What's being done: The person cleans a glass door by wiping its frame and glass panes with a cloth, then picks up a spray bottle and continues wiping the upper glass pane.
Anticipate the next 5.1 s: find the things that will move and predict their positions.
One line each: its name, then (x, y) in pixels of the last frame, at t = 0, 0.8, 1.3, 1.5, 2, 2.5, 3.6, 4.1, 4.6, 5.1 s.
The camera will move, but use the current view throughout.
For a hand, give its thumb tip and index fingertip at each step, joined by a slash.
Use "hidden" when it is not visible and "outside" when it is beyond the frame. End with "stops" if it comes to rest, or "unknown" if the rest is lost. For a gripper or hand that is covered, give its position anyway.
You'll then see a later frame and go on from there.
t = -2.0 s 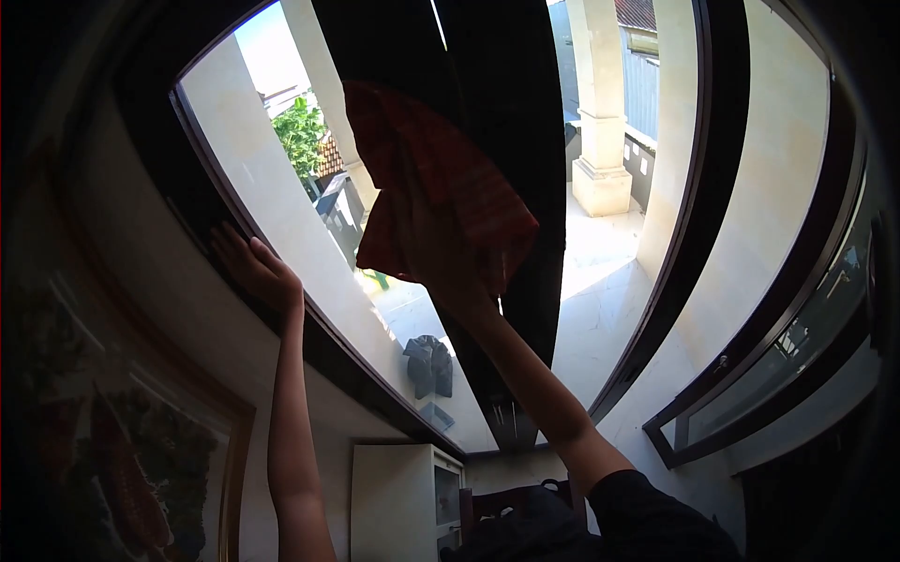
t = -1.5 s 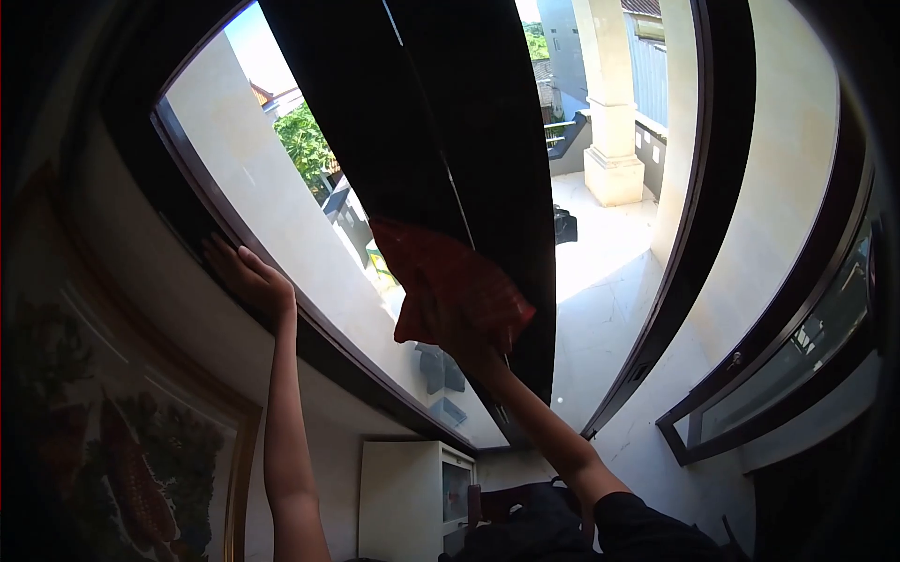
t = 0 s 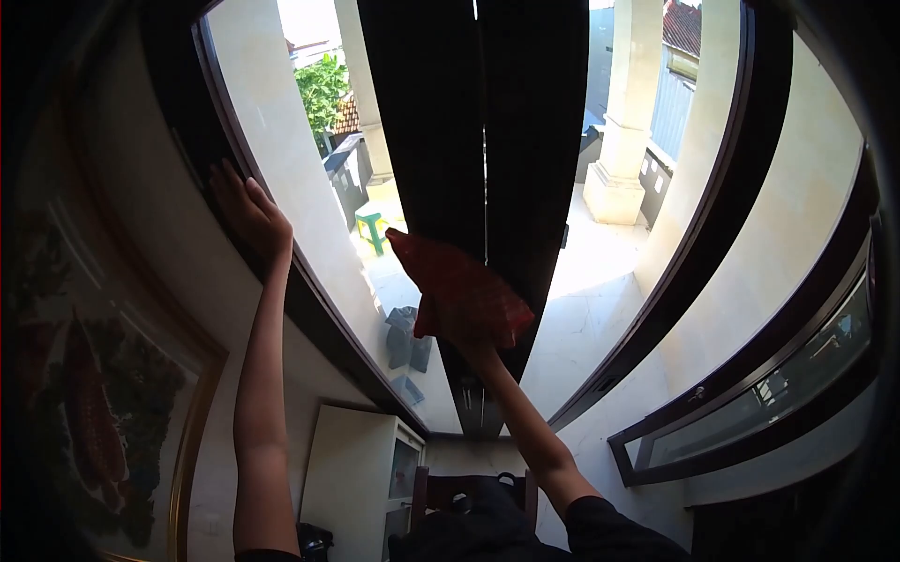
red plaid cloth: (461, 291) (472, 293) (461, 231) (460, 296) (455, 191) (457, 257) (458, 311) (405, 268) (346, 128) (375, 209)
left hand: (250, 181)/(226, 160) (257, 197)/(235, 173) (261, 201)/(241, 177) stops
right hand: (439, 276)/(443, 263) (446, 301)/(457, 283) (432, 260)/(437, 235) (433, 302)/(445, 278) (416, 212)/(430, 192) (426, 268)/(433, 245) (437, 323)/(441, 294) (433, 268)/(443, 224) (462, 249)/(458, 237) (448, 245)/(447, 232)

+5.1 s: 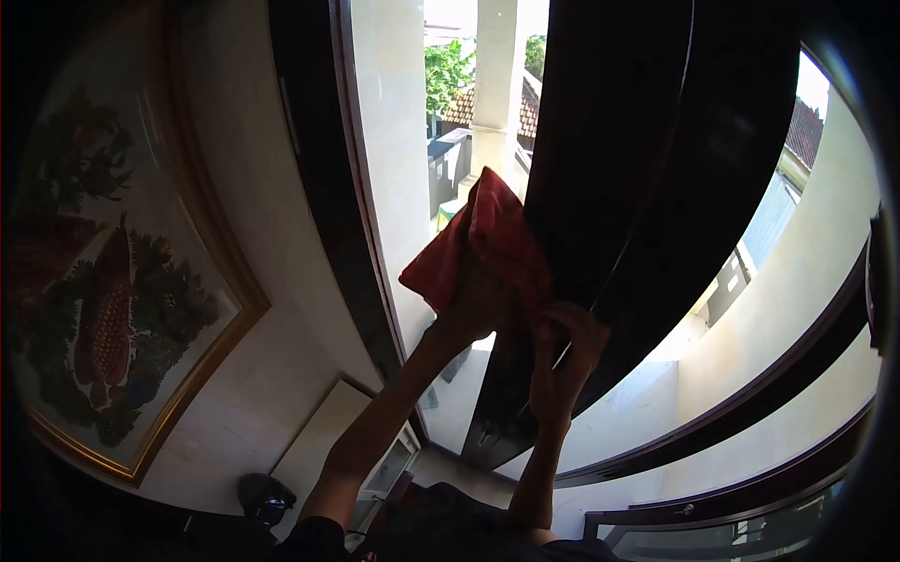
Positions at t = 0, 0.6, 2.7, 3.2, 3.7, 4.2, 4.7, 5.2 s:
red plaid cloth: (481, 253) (472, 301) (477, 72) (474, 132) (448, 168) (429, 8) (384, 114) (362, 33)
left hand: (519, 277)/(513, 228) (515, 323)/(506, 287) (522, 78)/(509, 41) (516, 137)/(519, 85) (512, 167)/(503, 105) (466, 15)/outside (423, 111)/(392, 61) outside
right hand: (544, 327)/(548, 312) (537, 335)/(541, 325) (560, 372)/(555, 366) (627, 266)/(629, 235) (505, 157)/(526, 100) (525, 162)/(572, 99) (536, 166)/(552, 113) (535, 159)/(552, 118)

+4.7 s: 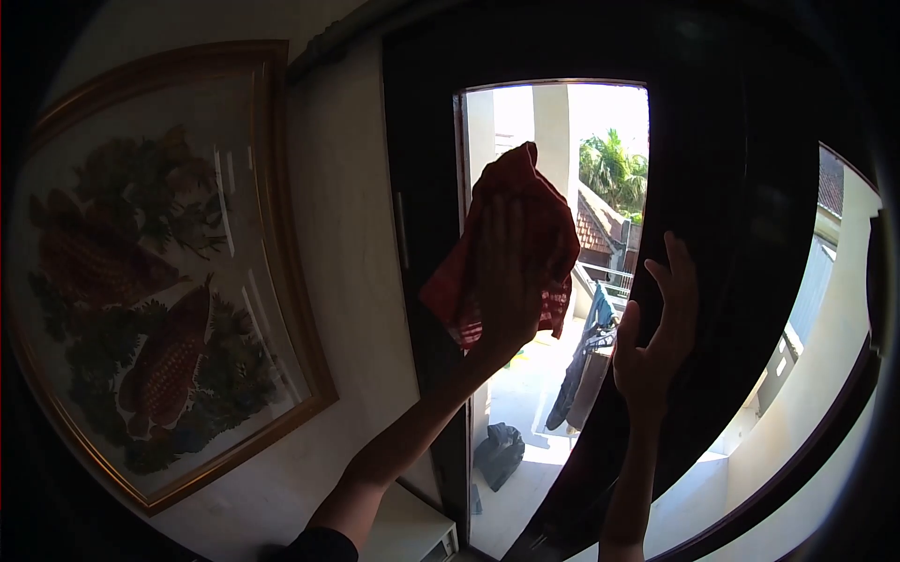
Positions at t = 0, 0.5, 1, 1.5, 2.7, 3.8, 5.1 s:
red plaid cloth: (506, 247) (492, 171) (492, 296) (488, 412) (530, 259) (573, 294) (584, 263)
left hand: (539, 248)/(514, 199) (527, 142)/(479, 102) (526, 303)/(497, 259) (518, 396)/(509, 366) (559, 267)/(541, 229) (600, 307)/(608, 254) (613, 270)/(612, 216)
right hand: (633, 300)/(649, 259) (634, 296)/(648, 263) (634, 297)/(645, 266) (627, 302)/(635, 274) (628, 298)/(636, 276) (651, 324)/(668, 282) (670, 349)/(667, 315)

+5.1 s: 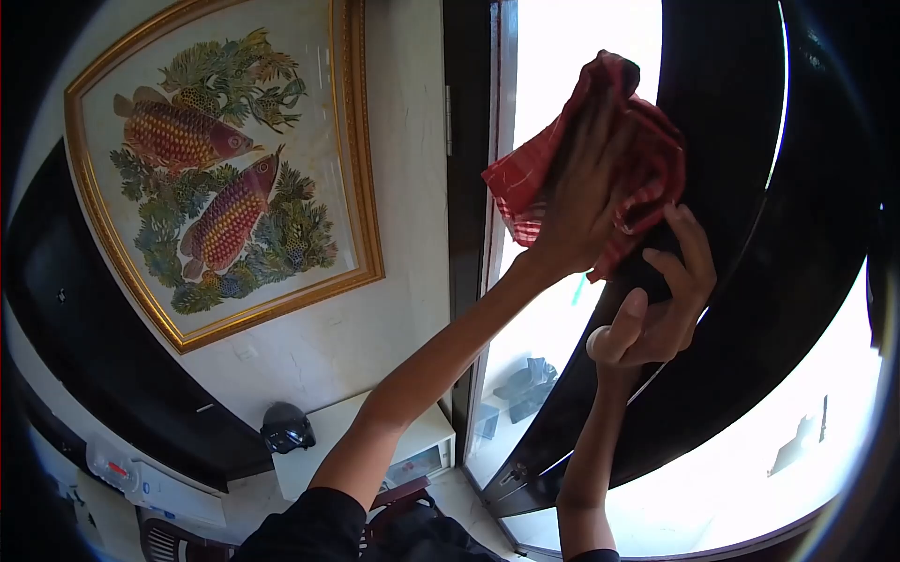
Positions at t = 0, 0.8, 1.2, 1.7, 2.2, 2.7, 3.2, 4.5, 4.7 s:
red plaid cloth: (591, 171) (568, 246) (532, 226) (482, 148) (481, 184) (479, 217) (469, 115) (473, 231) (478, 233)
left hand: (626, 191)/(629, 129) (592, 265)/(600, 207) (560, 241)/(555, 195) (515, 183)/(479, 142) (509, 195)/(501, 163) (511, 220)/(489, 178) (506, 116)/(474, 69) (507, 240)/(474, 191) (509, 240)/(479, 191)
right hand: (639, 286)/(653, 247) (634, 297)/(629, 315) (623, 317)/(624, 335) (576, 360)/(588, 375) (571, 362)/(589, 377) (573, 350)/(588, 372) stops

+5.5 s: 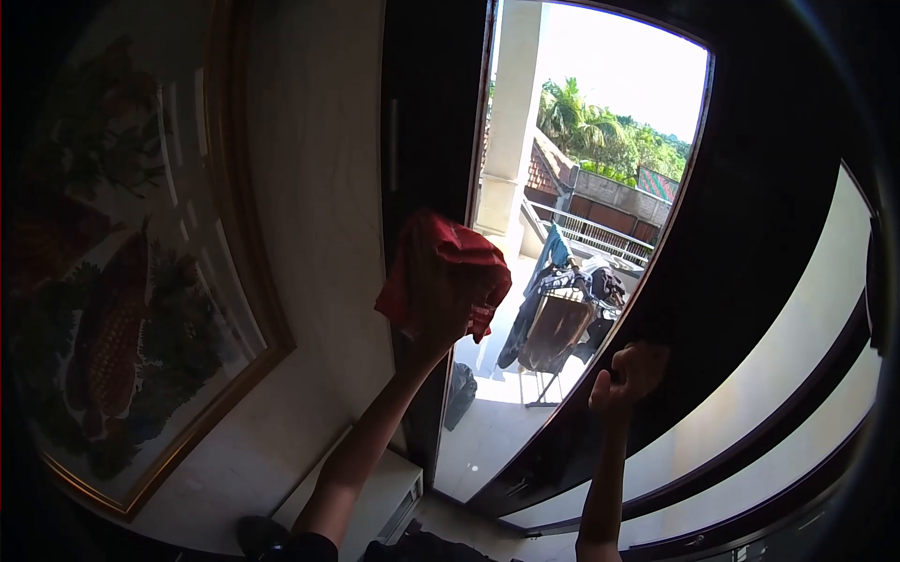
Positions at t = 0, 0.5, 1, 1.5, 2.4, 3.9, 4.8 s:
red plaid cloth: (444, 277) (445, 279) (451, 225) (451, 214) (444, 310) (530, 271) (514, 325)
left hand: (482, 275)/(429, 231) (487, 279)/(438, 233) (499, 233)/(441, 177) (491, 208)/(440, 145) (472, 308)/(436, 268) (454, 346)/(416, 309) (474, 381)/(449, 333)
right hand: (601, 366)/(617, 372) (598, 365)/(616, 371) (575, 398)/(583, 400) (591, 382)/(596, 387) (569, 388)/(573, 395) (523, 235)/(506, 212) (511, 332)/(508, 318)

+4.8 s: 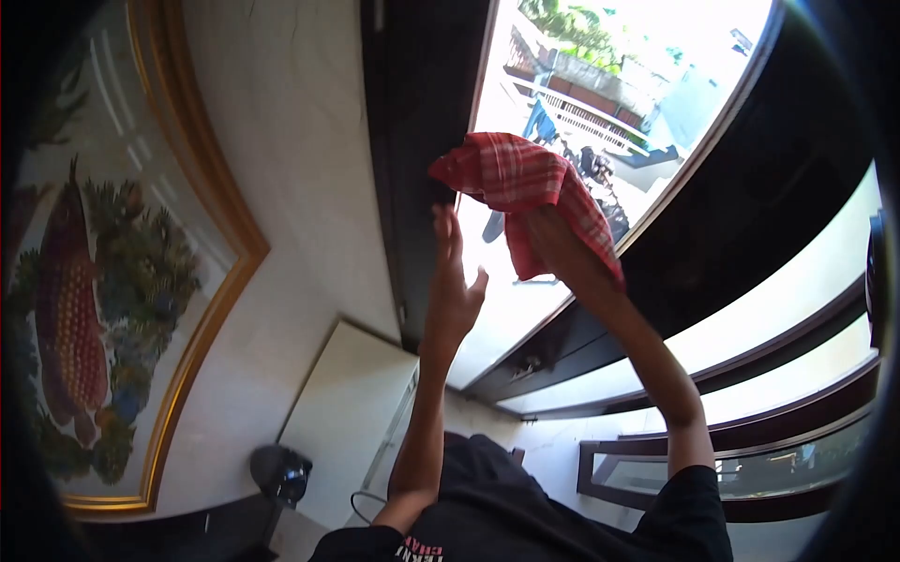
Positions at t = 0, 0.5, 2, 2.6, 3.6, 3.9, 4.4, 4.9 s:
red plaid cloth: (532, 194) (531, 244) (505, 239) (494, 239) (481, 233) (559, 193) (587, 244) (678, 238)
left hand: (484, 261)/(451, 205) (477, 274)/(462, 213) (461, 283)/(457, 224) (455, 281)/(445, 222) (456, 273)/(448, 220) (468, 276)/(454, 210) (473, 287)/(459, 213) (469, 280)/(456, 213)
right hand: (529, 202)/(522, 185) (513, 238)/(505, 205) (476, 246)/(474, 215) (473, 239)/(475, 216) (465, 250)/(476, 226) (526, 226)/(529, 200) (565, 257)/(594, 246) (643, 221)/(675, 201)

